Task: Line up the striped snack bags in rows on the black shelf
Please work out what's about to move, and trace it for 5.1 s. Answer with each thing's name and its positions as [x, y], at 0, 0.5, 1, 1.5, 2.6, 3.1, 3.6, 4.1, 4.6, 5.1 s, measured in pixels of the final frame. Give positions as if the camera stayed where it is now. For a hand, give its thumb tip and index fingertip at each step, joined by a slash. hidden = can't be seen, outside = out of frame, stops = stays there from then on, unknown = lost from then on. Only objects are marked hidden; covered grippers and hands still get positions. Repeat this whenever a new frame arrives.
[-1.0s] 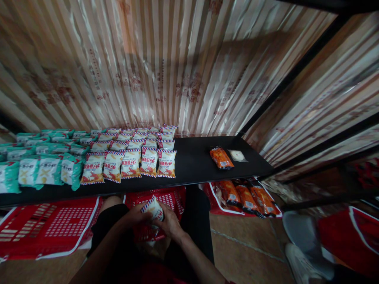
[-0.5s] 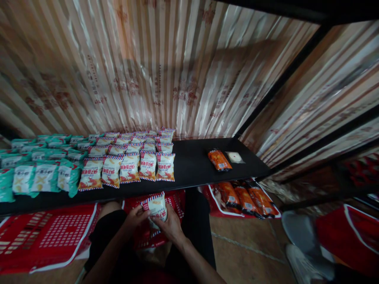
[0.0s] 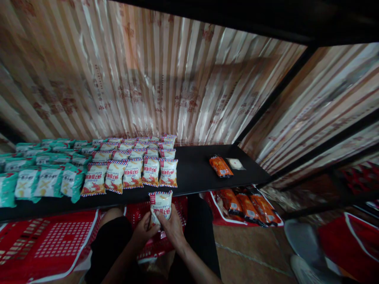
striped white snack bag: [160, 207] [155, 208] [153, 201] [157, 182] [154, 179] [154, 177] [154, 176] [154, 174] [155, 172] [157, 172]
left hand: [160, 225]/[157, 212] [152, 223]/[151, 212] [150, 216]/[149, 208] [146, 210]/[150, 200] [148, 198]/[153, 188] [154, 192]/[155, 183] [155, 188]/[155, 182] [156, 185]/[155, 178] stops
right hand: [159, 212]/[163, 206] [153, 215]/[155, 206] [151, 211]/[153, 205] [157, 191]/[160, 184] [156, 186]/[160, 177] [160, 187]/[164, 176] [170, 177]/[179, 169] [174, 177]/[180, 168] [174, 178]/[180, 169] [172, 175]/[178, 164]

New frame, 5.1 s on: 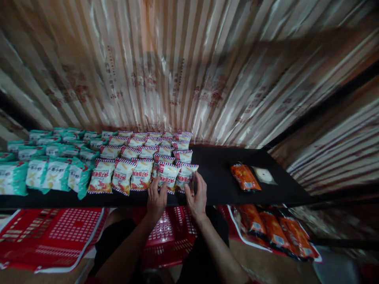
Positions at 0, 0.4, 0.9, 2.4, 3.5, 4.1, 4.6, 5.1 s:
striped white snack bag: [168, 177] [168, 174] [171, 177] [167, 185] stops
left hand: [165, 190]/[167, 182] [162, 190]/[166, 182] [162, 191]/[166, 184] [161, 137]/[163, 140] [162, 133]/[162, 136] [161, 134]/[162, 135] [161, 143]/[161, 142] [161, 143]/[161, 142]
right hand: [186, 185]/[195, 173] [177, 174]/[181, 164] [168, 146]/[165, 148] [170, 137]/[170, 138] [167, 143]/[168, 144] [168, 139]/[167, 139] [165, 144]/[164, 144] [164, 153]/[163, 154]

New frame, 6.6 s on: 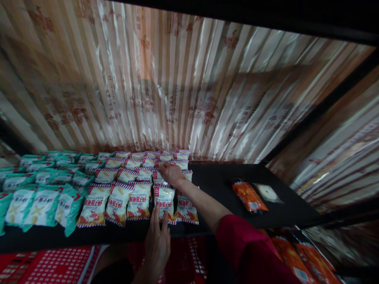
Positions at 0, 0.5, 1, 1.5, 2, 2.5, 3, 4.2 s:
left hand: [163, 228]/[167, 213] [163, 228]/[167, 212] [163, 232]/[167, 214] [162, 233]/[167, 216] [159, 235]/[161, 216] [158, 236]/[161, 222] stops
right hand: [161, 171]/[160, 170] [165, 175]/[161, 170] [177, 222]/[170, 213] [171, 208]/[175, 192] [171, 206]/[181, 191] [168, 206]/[173, 191] [168, 210]/[172, 195] [187, 216]/[197, 200]

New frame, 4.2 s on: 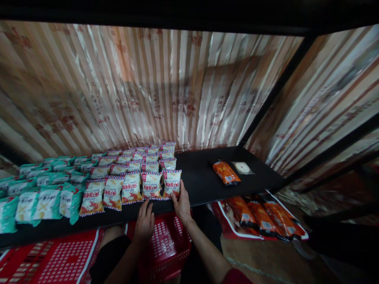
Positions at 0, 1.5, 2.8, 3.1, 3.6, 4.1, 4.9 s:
left hand: [151, 213]/[154, 203] [165, 214]/[172, 207] [169, 208]/[175, 195] stops
right hand: [173, 193]/[181, 180] [173, 188]/[181, 177] [183, 173]/[180, 169] [183, 171]/[179, 168] [146, 160]/[146, 154] [142, 162]/[142, 158] [144, 150]/[146, 147]

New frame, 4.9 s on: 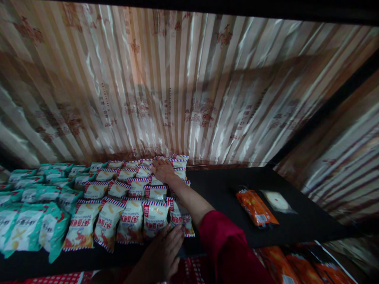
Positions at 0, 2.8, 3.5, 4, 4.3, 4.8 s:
left hand: [179, 259]/[186, 236] [180, 260]/[188, 240] [146, 281]/[156, 254] [77, 259]/[81, 235] [81, 256]/[87, 233] [100, 260]/[108, 237]

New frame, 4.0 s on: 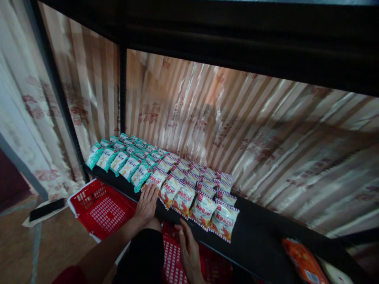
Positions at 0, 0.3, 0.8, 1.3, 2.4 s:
left hand: [154, 201]/[159, 189] [154, 201]/[159, 190] [167, 210]/[173, 200] [171, 213]/[177, 203] [163, 210]/[169, 200]
right hand: [182, 232]/[181, 222] [183, 244]/[181, 232] [192, 281]/[191, 264] outside/[188, 268] outside

